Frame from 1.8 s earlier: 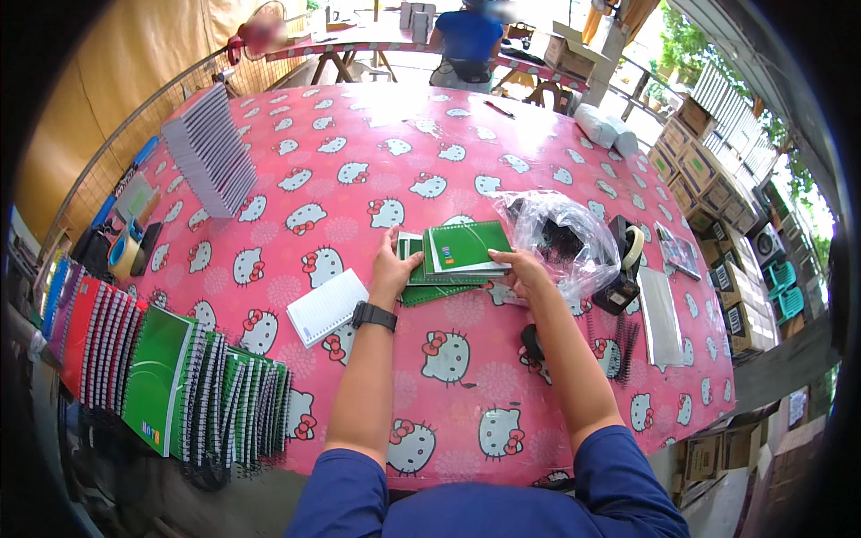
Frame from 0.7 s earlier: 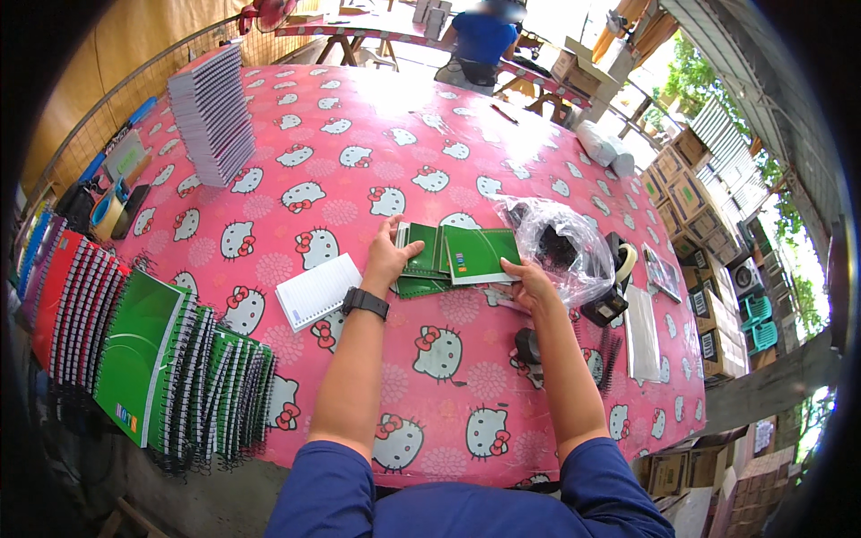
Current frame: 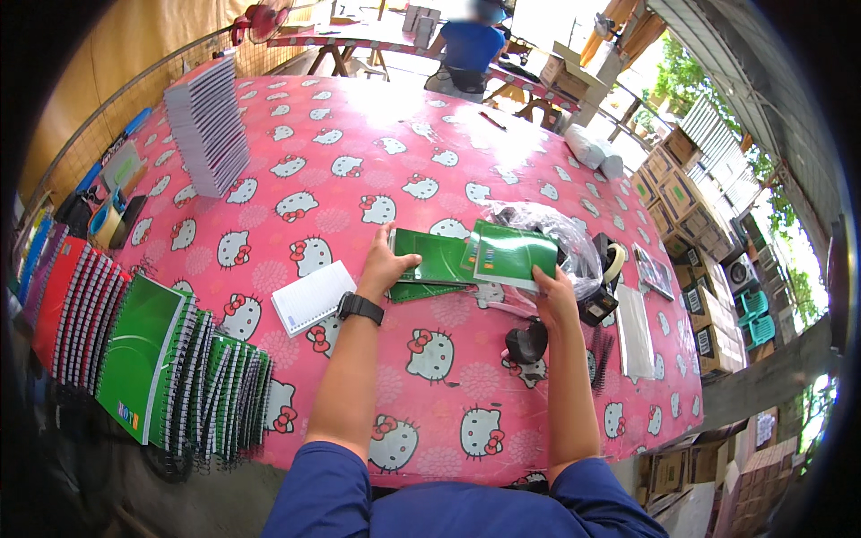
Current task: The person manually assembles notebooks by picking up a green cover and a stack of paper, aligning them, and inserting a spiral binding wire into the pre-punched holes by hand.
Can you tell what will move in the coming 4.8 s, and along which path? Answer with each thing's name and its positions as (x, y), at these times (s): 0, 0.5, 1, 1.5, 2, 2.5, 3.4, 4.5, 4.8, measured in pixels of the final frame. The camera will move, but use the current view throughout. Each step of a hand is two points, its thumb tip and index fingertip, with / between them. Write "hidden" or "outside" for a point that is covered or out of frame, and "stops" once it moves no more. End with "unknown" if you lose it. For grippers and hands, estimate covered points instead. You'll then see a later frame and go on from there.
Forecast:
green notebook: (515, 257) (444, 362) (426, 345) (426, 347) (443, 312) (442, 333) (423, 299) (436, 363) (433, 378)
stack of green notebooks: (430, 261) (426, 276) (428, 289) (445, 291) (430, 276) (450, 303) (429, 266) (431, 274) (431, 274)
left hand: (421, 259)/(391, 222) (434, 275)/(418, 241) (421, 303)/(402, 275) (442, 296)/(430, 288) (393, 298)/(406, 287) (375, 337)/(356, 264) (412, 317)/(379, 261) (429, 365)/(443, 350) (431, 381)/(442, 371)
right hand: (534, 268)/(530, 258) (472, 363)/(459, 341) (450, 351)/(448, 334) (451, 352)/(447, 333) (473, 325)/(475, 307) (461, 344)/(473, 305) (441, 324)/(467, 267) (456, 375)/(469, 355) (497, 365)/(500, 346)

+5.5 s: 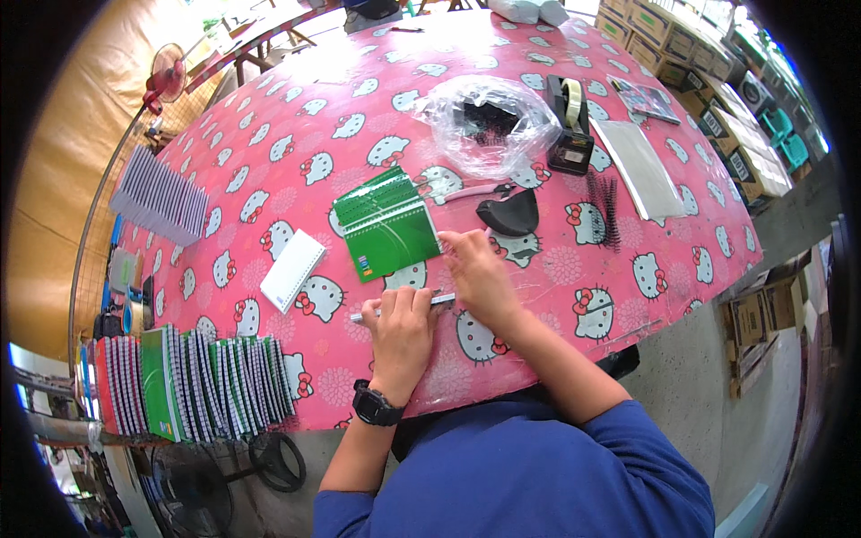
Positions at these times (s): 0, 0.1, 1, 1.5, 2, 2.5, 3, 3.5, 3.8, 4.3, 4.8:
green notebook: (404, 308) (403, 309) (410, 315) (413, 314) (421, 321) (413, 323) (435, 322) (443, 307) (440, 315) (411, 330) (140, 437)
black rubber pad: (510, 213) (510, 213) (510, 213) (495, 244) (475, 315) (460, 300) (447, 286) (478, 251) (478, 251) (478, 251) (466, 272)
black spiral coil: (448, 269) (456, 280) (507, 314) (490, 320) (511, 338) (454, 333) (437, 323) (440, 307) (446, 311) (407, 333) (141, 432)
left hand: (437, 310)/(428, 294) (439, 309)/(429, 297) (460, 320)/(454, 306) (446, 325)/(431, 308) (445, 334)/(431, 325) (433, 324)/(386, 293) (435, 329)/(406, 311) (450, 320)/(424, 301) (438, 319)/(426, 308) (418, 330)/(401, 324) (74, 395)/(82, 389)
right hand: (455, 261)/(446, 230) (465, 277)/(458, 259) (488, 249)/(488, 231) (495, 264)/(502, 226) (501, 335)/(478, 310) (480, 334)/(460, 302) (454, 321)/(436, 292) (441, 319)/(432, 277) (434, 324)/(437, 298) (423, 345)/(414, 309) (462, 309)/(454, 289)

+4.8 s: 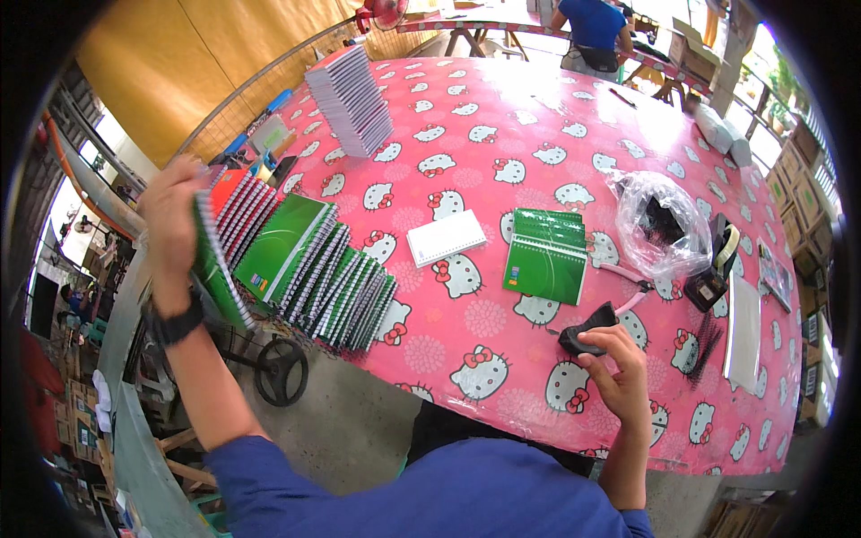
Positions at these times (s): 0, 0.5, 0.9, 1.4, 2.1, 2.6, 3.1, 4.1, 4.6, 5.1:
green notebook: (219, 266) (282, 243) stops
green notebook: (545, 272) (545, 272) (525, 269) (513, 339) (510, 346) (516, 346) (517, 346) (513, 359) (514, 366) (517, 354)
black rubber pad: (588, 332) (592, 331) (591, 333) (594, 332) (594, 332) (594, 332) (594, 332) (585, 332) (578, 389) (574, 363)
black spiral coil: (226, 264) (329, 247) (329, 247) hidden hidden hidden hidden hidden hidden hidden
black spiral coil: hidden hidden hidden hidden (702, 328) (631, 360) (584, 374) (589, 403) (586, 417) (561, 394)
left hand: (189, 183)/(199, 186) (454, 258)/(460, 240) (502, 259)/(491, 252) (495, 336)/(492, 320) (529, 356)/(540, 352) (536, 360)/(548, 353) (535, 361)/(549, 356) (556, 391)/(554, 375) (530, 380)/(529, 367) (538, 375)/(543, 326)
right hand: (581, 357)/(585, 339) (583, 357)/(587, 345) (589, 363)/(593, 355) (531, 356)/(544, 337) (692, 327)/(702, 335) (635, 355)/(635, 334) (576, 378)/(575, 365) (571, 357)/(594, 317) (597, 407)/(574, 382) (568, 390)/(563, 363)

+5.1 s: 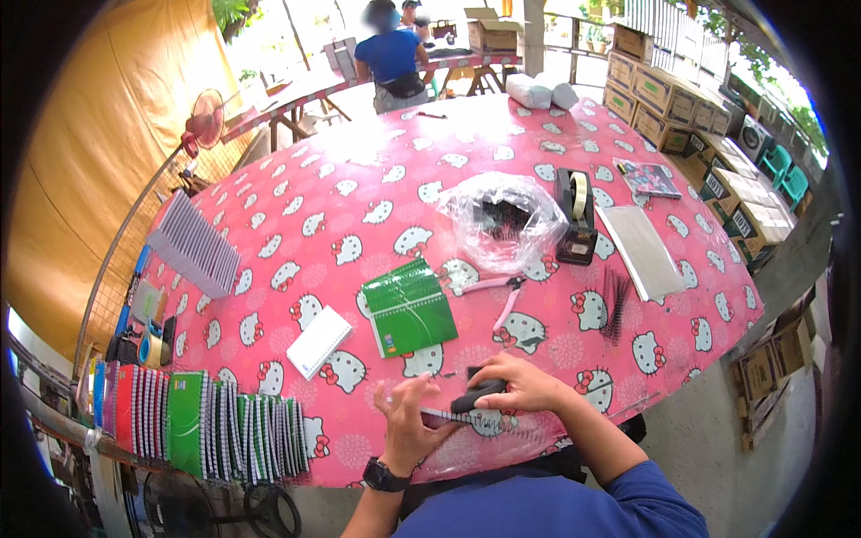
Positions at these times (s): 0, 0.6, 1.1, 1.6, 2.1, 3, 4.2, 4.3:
green notebook: (428, 410) (433, 413) (421, 409) (445, 395) (440, 407) (420, 437) (177, 418) (177, 418)
green notebook: (414, 325) (414, 325) (414, 325) (414, 325) (414, 325) (414, 325) (394, 333) (393, 334)
black rubber pad: (478, 393) (475, 405) (454, 412) (490, 356) (490, 356) (490, 356) (487, 369) (489, 370)
black spiral coil: (484, 422) (470, 419) (425, 409) (447, 390) (446, 402) (429, 416) (200, 423) (200, 423)
left hand: (457, 417)/(430, 380) (442, 420)/(419, 399) (439, 418)/(421, 401) (440, 399)/(434, 388) (427, 408)/(422, 399) (420, 427)/(413, 416) (371, 336)/(351, 325) (370, 340)/(352, 328)
right hand: (484, 419)/(472, 395) (479, 412)/(459, 395) (466, 424)/(449, 400) (447, 406)/(445, 384) (441, 411)/(438, 393) (423, 432)/(427, 415) (476, 338)/(475, 330) (477, 337)/(478, 328)

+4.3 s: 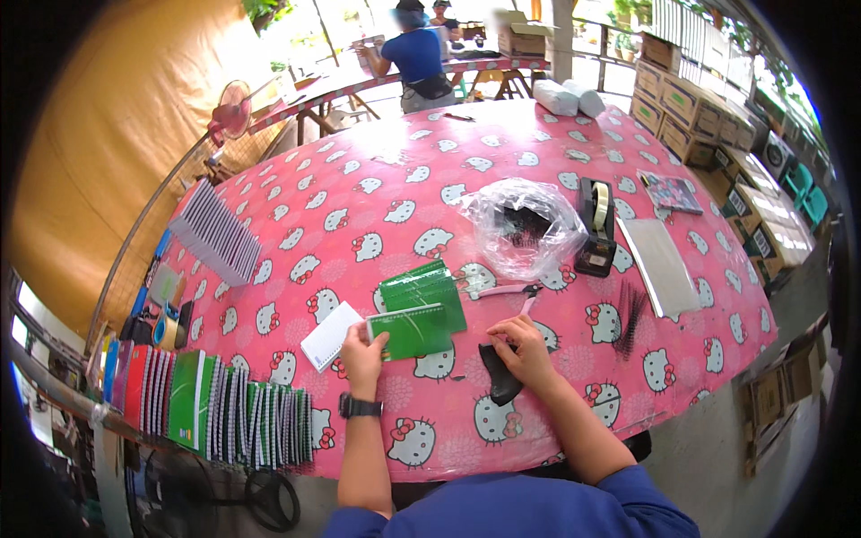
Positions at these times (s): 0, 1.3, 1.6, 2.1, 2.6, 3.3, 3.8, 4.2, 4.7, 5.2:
green notebook: (409, 332) (441, 403) (437, 403) (431, 393) (428, 392) (428, 390) (431, 396) (431, 401) (430, 412) (427, 401)
black rubber pad: (500, 375) (506, 364) (506, 364) (506, 364) (506, 364) (506, 364) (505, 371) (505, 360) (494, 407) (479, 406)
black spiral coil: hidden hidden (624, 311) (632, 312) (496, 376) (499, 384) (519, 423) (517, 413) (513, 432) (480, 415)
left hand: (387, 337)/(369, 323) (463, 407)/(468, 400) (458, 409)/(464, 400) (455, 394)/(460, 382) (456, 392)/(459, 380) (456, 393)/(460, 377) (477, 407)/(468, 394) (473, 421)/(466, 402) (462, 425)/(457, 410) (433, 398)/(401, 365)
right hand: (492, 342)/(493, 333) (607, 320)/(626, 303) (625, 326)/(634, 308) (634, 308)/(635, 292) (500, 385)/(491, 370) (493, 389)/(484, 380) (515, 402)/(491, 366) (499, 391)/(501, 356) (496, 426)/(482, 405) (484, 422)/(473, 395)

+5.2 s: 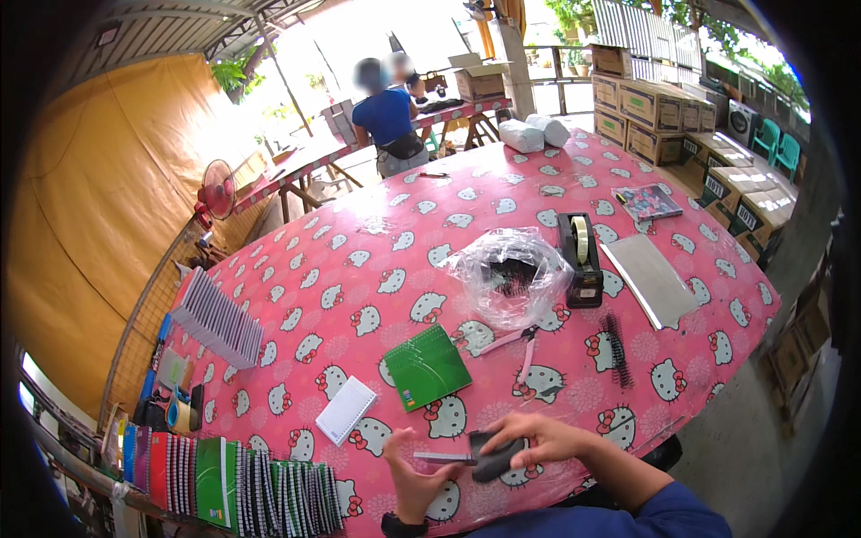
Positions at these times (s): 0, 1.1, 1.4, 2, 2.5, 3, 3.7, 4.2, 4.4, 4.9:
green notebook: (445, 459) (474, 454) (471, 463) (482, 466) (470, 469) (461, 475) (237, 537) (214, 475) stops
green notebook: (429, 370) (429, 370) (429, 370) (429, 370) (429, 370) (429, 370) (429, 370) (429, 370) (429, 370) (433, 408)
black rubber pad: (494, 456) (487, 418) (494, 404) stops
black spiral coil: (498, 463) (474, 449) (475, 457) (494, 461) (480, 463) (473, 469) (242, 537) (236, 479) stops
left hand: (452, 455)/(414, 429) (473, 459)/(453, 450) (472, 463)/(462, 454) (477, 473)/(469, 461) (467, 471)/(460, 462) (463, 475)/(453, 467) (172, 524)/(181, 514) (223, 448)/(200, 424) (396, 392)/(386, 382) (406, 424)/(390, 417)
right hand: (502, 469)/(488, 446) (489, 454)/(478, 412) (479, 487)/(471, 432) (482, 476)/(477, 453) (470, 475)/(467, 459) (456, 485)/(459, 464) (464, 460)/(446, 436) (514, 432)/(506, 425) (502, 451)/(493, 442) (504, 428)/(503, 411)

